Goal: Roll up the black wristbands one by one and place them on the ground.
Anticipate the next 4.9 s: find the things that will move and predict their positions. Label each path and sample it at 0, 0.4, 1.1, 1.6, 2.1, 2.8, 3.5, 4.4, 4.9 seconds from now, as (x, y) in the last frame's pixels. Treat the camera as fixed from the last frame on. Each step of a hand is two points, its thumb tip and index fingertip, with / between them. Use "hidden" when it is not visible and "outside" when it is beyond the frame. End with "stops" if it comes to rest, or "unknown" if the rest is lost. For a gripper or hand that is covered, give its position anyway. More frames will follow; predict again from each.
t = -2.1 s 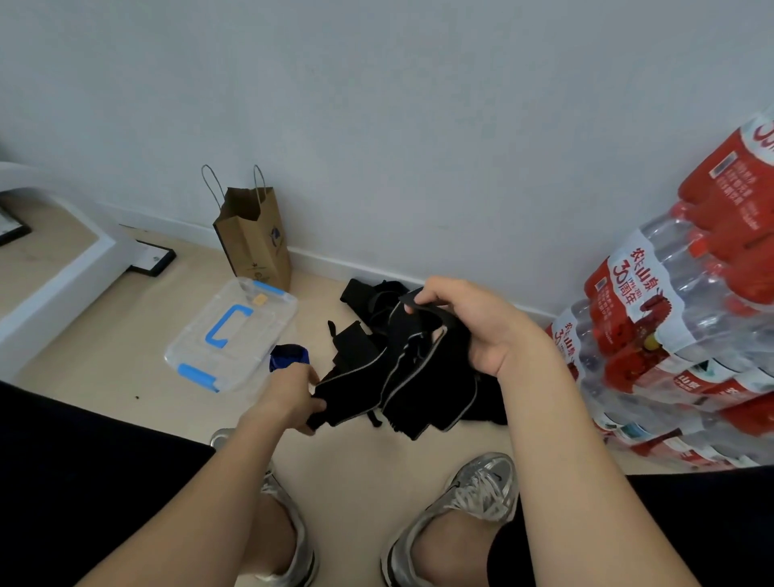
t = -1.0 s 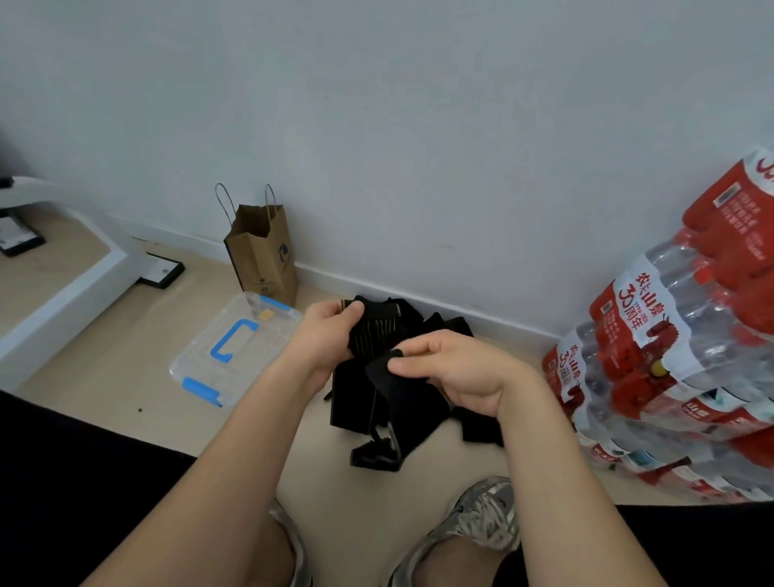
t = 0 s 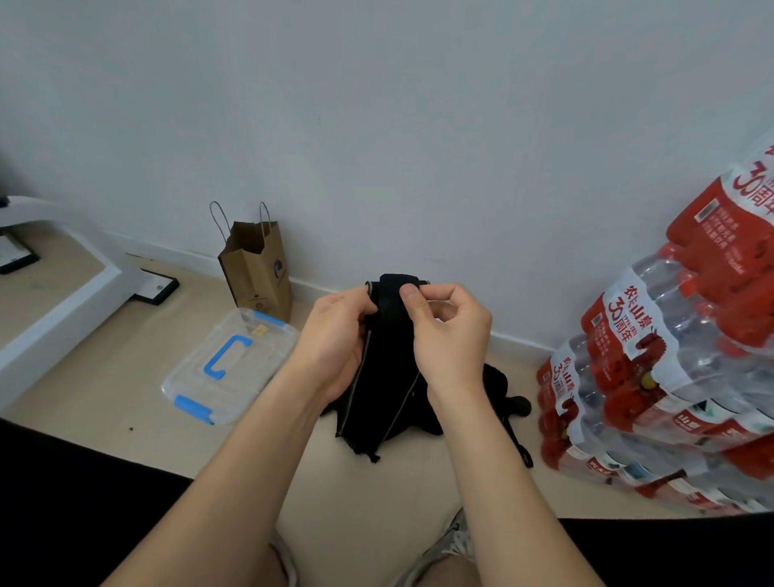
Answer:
black wristband with grey edging: (387, 357) (392, 365) (396, 347) (386, 346) (434, 218) (434, 211) (449, 187) (492, 342) (491, 334)
left hand: (375, 311)/(410, 299) (376, 307)/(405, 292) (383, 280)/(391, 272) (391, 269)/(394, 275) (350, 173)/(333, 211) (417, 154)/(433, 166) (429, 193)/(437, 210) (466, 343)/(480, 359) (498, 273)/(492, 280)
right hand: (408, 286)/(417, 300) (410, 282)/(417, 294) (403, 284)/(395, 314) (394, 284)/(422, 324) (428, 191)/(451, 222) (449, 144)/(444, 171) (463, 127)/(464, 115) (491, 249)/(498, 244) (512, 262)/(509, 252)

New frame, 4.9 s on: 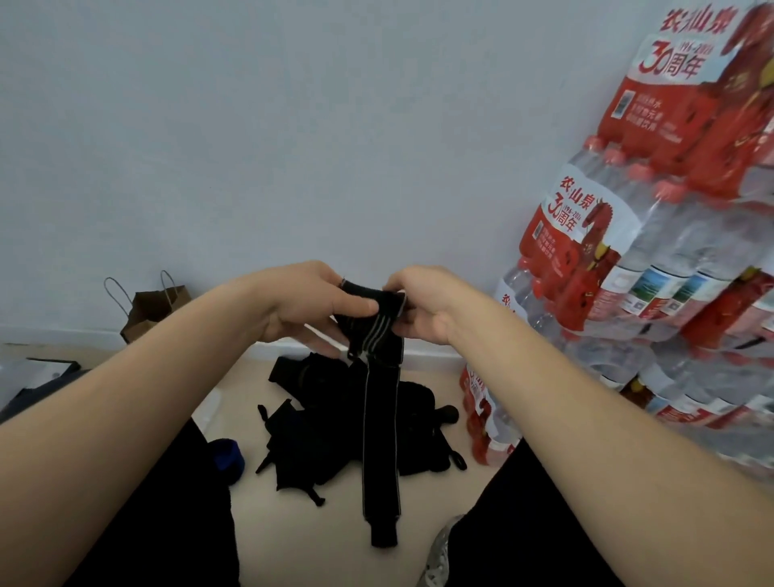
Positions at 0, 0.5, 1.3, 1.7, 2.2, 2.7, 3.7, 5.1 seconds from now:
black wristband with grey edging: (380, 363) (362, 321) (369, 278) (377, 281) (380, 298) (378, 297) (370, 304) (379, 301)
left hand: (373, 312)/(372, 318) (358, 211)/(342, 200) (366, 201)/(369, 194) (369, 201)/(372, 198) (374, 211)/(379, 206) (372, 217)/(363, 212) (371, 224)/(363, 218) (372, 214)/(375, 206)
right hand: (389, 299)/(385, 291) (373, 241)/(371, 202) (378, 209)/(381, 185) (391, 204)/(387, 198) (394, 214)/(389, 209) (395, 206)/(386, 199) (375, 228)/(384, 226) (390, 215)/(385, 201)

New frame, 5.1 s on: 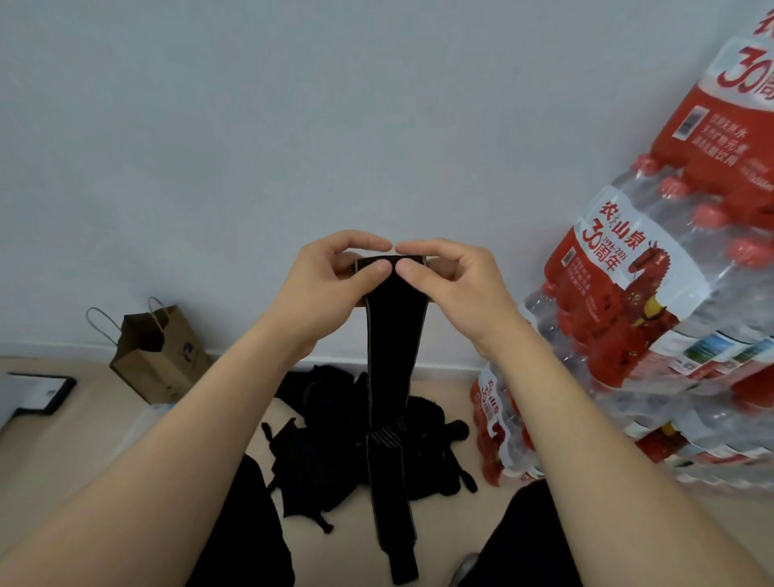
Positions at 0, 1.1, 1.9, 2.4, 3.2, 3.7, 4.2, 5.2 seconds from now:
black wristband with grey edging: (392, 369) (399, 357) (388, 339) (387, 323) (387, 317) (392, 312) (389, 305) (390, 305)
left hand: (383, 265)/(387, 254) (373, 252)/(391, 268) (382, 246)/(387, 254) (375, 243)/(383, 245) (375, 252)/(383, 253) (386, 258)/(392, 256) (383, 248)/(385, 265) (379, 247)/(387, 250)
right hand: (404, 265)/(398, 248) (404, 261)/(401, 254) (396, 247)/(403, 247) (399, 240)/(392, 243) (399, 244)/(393, 248) (429, 230)/(399, 258) (404, 253)/(395, 249) (400, 238)/(393, 246)

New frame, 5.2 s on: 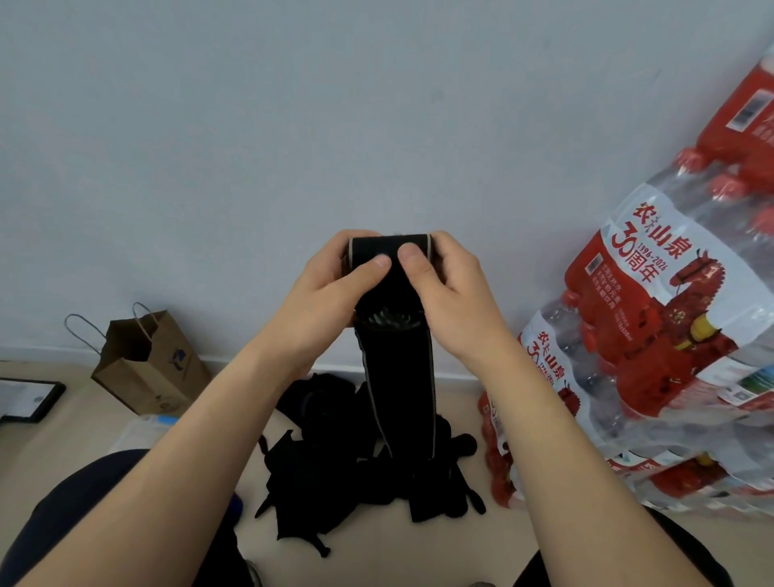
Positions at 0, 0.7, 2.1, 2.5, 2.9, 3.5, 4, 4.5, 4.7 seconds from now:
black wristband with grey edging: (393, 321) (371, 312) (381, 316) (385, 317) (383, 326) (379, 318) (383, 310) (408, 291) (412, 278)
left hand: (382, 254)/(390, 257) (358, 228)/(380, 254) (377, 256)/(379, 242) (380, 267)/(383, 250) (379, 251)/(387, 275) (376, 248)/(379, 240) (372, 251)/(371, 237) (357, 266)/(397, 271) (385, 285)/(395, 289)
right hand: (406, 244)/(398, 253) (367, 275)/(377, 260) (392, 262)/(392, 240) (405, 239)/(395, 263) (398, 266)/(386, 257) (389, 259)/(390, 250) (391, 264)/(397, 250) (433, 254)/(428, 232) (444, 245)/(440, 221)

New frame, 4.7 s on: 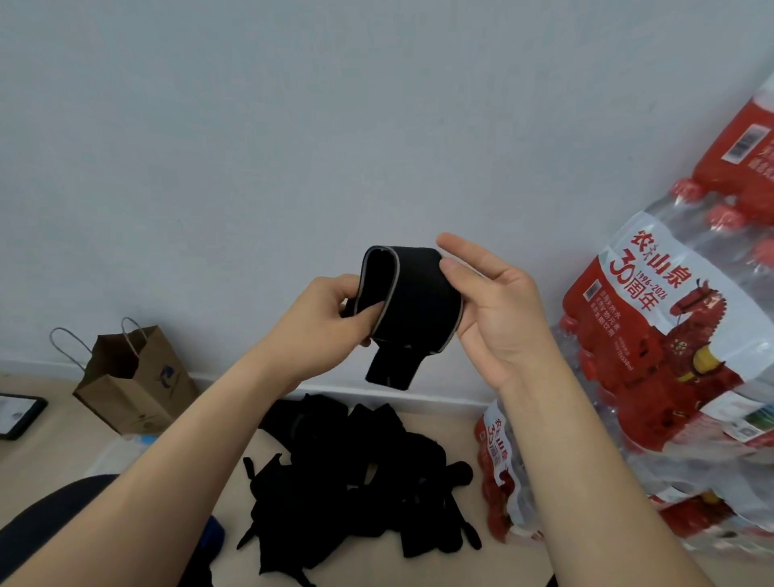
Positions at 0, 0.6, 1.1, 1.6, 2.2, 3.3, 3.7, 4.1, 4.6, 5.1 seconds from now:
black wristband with grey edging: (408, 300) (389, 304) (371, 296) (383, 298) (384, 287) (380, 331) (386, 336) (387, 302) (371, 282) (389, 295)
left hand: (380, 306)/(390, 311) (383, 315)/(386, 282) (354, 279)/(368, 280) (374, 280)/(375, 284) (368, 311)/(383, 268) (366, 369)/(375, 302) (377, 377)/(392, 299) (379, 284)/(390, 276) (356, 298)/(380, 272) (383, 278)/(398, 278)
right hand: (441, 268)/(437, 243) (416, 281)/(395, 319) (382, 303)/(370, 292) (384, 310)/(419, 266) (381, 304)/(396, 280) (393, 279)/(427, 337) (364, 306)/(388, 344) (387, 277)/(390, 268) (407, 305)/(393, 274) (400, 277)/(401, 290)

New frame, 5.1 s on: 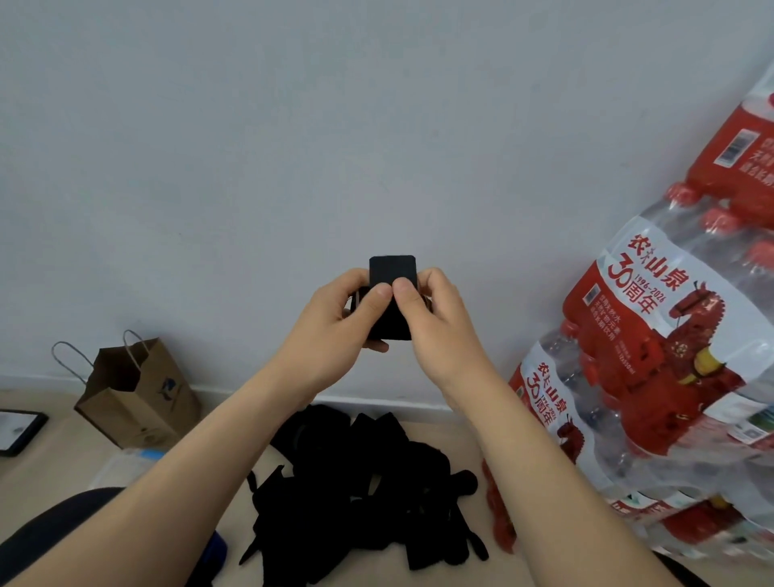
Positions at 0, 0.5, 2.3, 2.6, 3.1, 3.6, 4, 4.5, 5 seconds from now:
black wristband with grey edging: (389, 303) (393, 293) outside outside stops
black wristband with yellow lettering: hidden hidden (282, 523) (280, 536) (329, 482) (357, 552) (422, 502) outside outside
black wristband with yellow lettering: hidden hidden hidden hidden hidden hidden (340, 577) outside outside
left hand: (383, 286)/(398, 286) (365, 288)/(382, 270) outside outside/(234, 583) (318, 548)/(300, 484) (338, 542)/(353, 518) outside/(340, 576) outside outside
right hand: (400, 284)/(401, 297) (388, 279)/(402, 274) (318, 576)/(319, 526) (311, 584)/(311, 570) (331, 431)/(329, 421) (355, 516)/(347, 510) (432, 477)/(426, 486) outside outside

